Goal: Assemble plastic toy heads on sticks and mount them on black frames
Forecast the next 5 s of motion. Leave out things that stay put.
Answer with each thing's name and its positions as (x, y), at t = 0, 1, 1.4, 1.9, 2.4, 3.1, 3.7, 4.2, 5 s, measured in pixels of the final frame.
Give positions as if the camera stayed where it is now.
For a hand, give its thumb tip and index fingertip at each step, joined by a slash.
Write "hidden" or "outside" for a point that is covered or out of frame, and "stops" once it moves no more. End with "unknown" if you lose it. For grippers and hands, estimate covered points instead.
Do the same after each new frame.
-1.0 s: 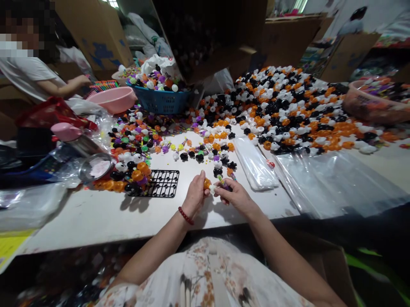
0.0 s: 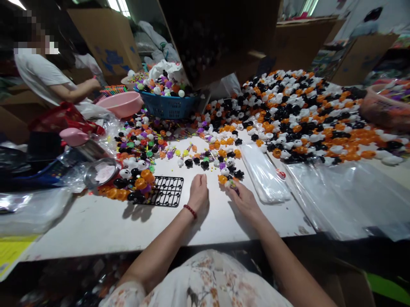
black toy head: hidden (203, 190) (209, 192) (212, 193) (215, 189) hidden hidden hidden hidden
small colorful toy stick: hidden hidden hidden hidden hidden hidden (216, 173) (216, 185) (248, 165)
left hand: (203, 172)/(203, 174) (202, 181)/(202, 186) (206, 182)/(208, 186) (210, 185)/(212, 190) (210, 184)/(212, 192) (202, 172)/(200, 172) (193, 180)/(198, 185) (200, 180)/(204, 189) (208, 163)/(207, 159)
right hand: (227, 187)/(224, 183) (220, 196)/(219, 189) (223, 197)/(223, 194) (222, 198)/(223, 196) (225, 190)/(224, 193) (222, 156)/(220, 155) (208, 172)/(210, 174) (210, 183)/(214, 184) (244, 164)/(244, 163)

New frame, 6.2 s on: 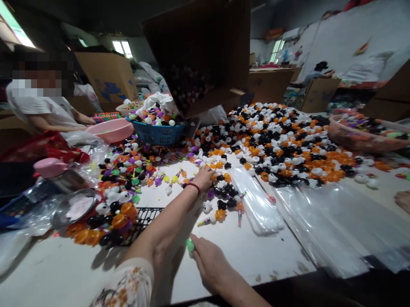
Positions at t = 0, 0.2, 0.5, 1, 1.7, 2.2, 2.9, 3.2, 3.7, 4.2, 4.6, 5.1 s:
toy stick with green ornament: (190, 246) (192, 240) (195, 237) (210, 221) (213, 236) (212, 237) hidden hidden hidden hidden hidden hidden
orange pumpkin toy head: hidden hidden (202, 177) (198, 220) (204, 233) (205, 235) hidden hidden hidden hidden hidden hidden
black toy head: hidden hidden hidden hidden hidden hidden hidden hidden (219, 176) (194, 186) (204, 218) (209, 227)
yellow toy stick with black ornament: hidden hidden hidden hidden hidden hidden hidden hidden (235, 211) (223, 215) (215, 217) (219, 231)
left hand: (211, 179)/(217, 175) (213, 179)/(214, 179) (205, 179)/(205, 178) (200, 214)/(198, 215) (207, 218)/(205, 230) (211, 220)/(203, 233) (207, 185)/(207, 186) (228, 201)/(231, 202) (218, 183)/(223, 178) (200, 191)/(197, 180) (203, 223)/(208, 211) (208, 222)/(209, 228)
right hand: (196, 253)/(187, 235) (196, 250)/(191, 231) (198, 242)/(191, 231) (213, 222)/(211, 218) (214, 235)/(212, 233) (208, 235)/(209, 239) (231, 209)/(230, 196) (232, 197)/(233, 187) (232, 214)/(231, 203) (223, 219)/(220, 206) (221, 221)/(214, 210) (220, 231)/(218, 228)

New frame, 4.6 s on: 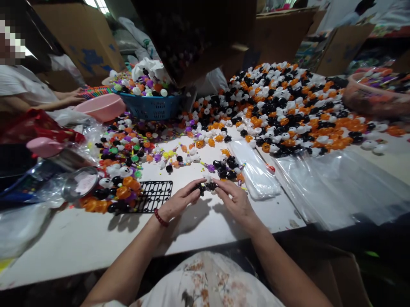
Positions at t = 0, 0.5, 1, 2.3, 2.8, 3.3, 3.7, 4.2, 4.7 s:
black toy head: (202, 188) (207, 195) (211, 183) hidden hidden hidden hidden hidden hidden
yellow toy stick with black ornament: (212, 186) (216, 198) (221, 185) hidden hidden hidden hidden hidden hidden
white ghost toy head: hidden hidden hidden hidden hidden (157, 226) (165, 228) (173, 228) (183, 221)
toy stick with white ornament: hidden hidden hidden (207, 185) (190, 199) (167, 217) (177, 226) (183, 227) (186, 222)
left hand: (200, 191)/(206, 181) (205, 190)/(207, 195) (201, 179)/(202, 187) unknown
right hand: (218, 189)/(211, 180) (217, 198)/(215, 195) (225, 184)/(225, 188) (216, 194)/(209, 180) unknown

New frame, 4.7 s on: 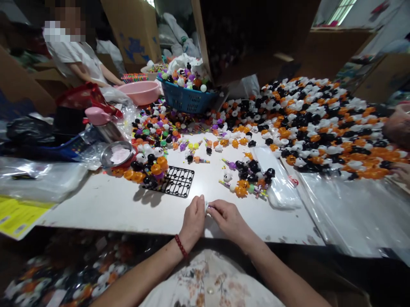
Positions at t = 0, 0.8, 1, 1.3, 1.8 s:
white ghost toy head: (206, 206) hidden hidden hidden (202, 177)
toy stick with orange ornament: hidden hidden (209, 143) (208, 156) (209, 180)
left hand: (203, 196)/(203, 207) (206, 186)/(206, 192) (207, 185)/(205, 193) (201, 177)/(201, 173) (200, 172)/(202, 176)
right hand: (208, 208)/(205, 214) (199, 161)/(196, 156) (214, 151)/(212, 145) (209, 160)/(206, 154) (205, 184)/(203, 167)

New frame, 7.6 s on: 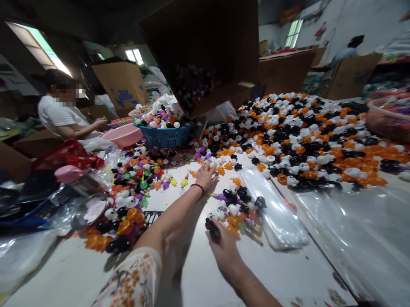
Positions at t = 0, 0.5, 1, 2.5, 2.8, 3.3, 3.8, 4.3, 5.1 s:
round black toy head: (215, 234) (213, 233) (218, 233) (218, 270) (216, 261) (230, 236) (220, 239) (217, 244) (229, 251)
toy stick with black ornament: (209, 224) (208, 224) (209, 225) (208, 266) (208, 255) hidden hidden hidden hidden
orange pumpkin toy head: hidden hidden (195, 203) (203, 261) (204, 251) (222, 221) hidden hidden hidden
left hand: (216, 177)/(216, 167) (206, 184)/(208, 182) (194, 198)/(198, 198) (198, 235)/(203, 255) (201, 229)/(207, 247) (187, 196)/(188, 192) (210, 193)/(208, 196) (226, 175)/(228, 171) (197, 211)/(201, 214)
right hand: (208, 233)/(209, 219) (209, 233)/(208, 219) (209, 233)/(208, 222) (206, 273)/(213, 285) (211, 261)/(215, 277) (234, 232)/(228, 211) (226, 233)/(218, 211) (222, 236)/(215, 221) (220, 242)/(215, 228)

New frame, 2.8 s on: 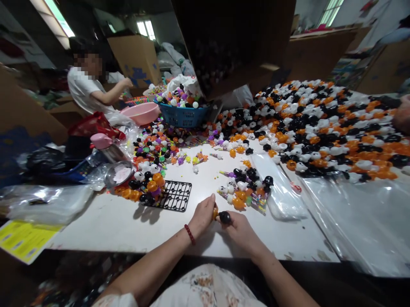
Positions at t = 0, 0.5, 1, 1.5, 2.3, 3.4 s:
round black toy head: (225, 218) (238, 203) (230, 203) (225, 209) (238, 210) (232, 209)
orange pumpkin toy head: (215, 211) (232, 191) hidden hidden hidden hidden
orange pumpkin toy head: hidden hidden hidden hidden (215, 186) (219, 199)
left hand: (214, 195)/(217, 210) (199, 171)/(201, 168) (223, 168)/(221, 171) (236, 157)/(238, 154) (212, 179)/(215, 183) (216, 193)/(218, 203)
right hand: (221, 218)/(223, 229) (241, 201)/(238, 183) (235, 200)/(231, 181) (230, 204)/(226, 191) (231, 204)/(227, 193) (225, 205)/(222, 206)

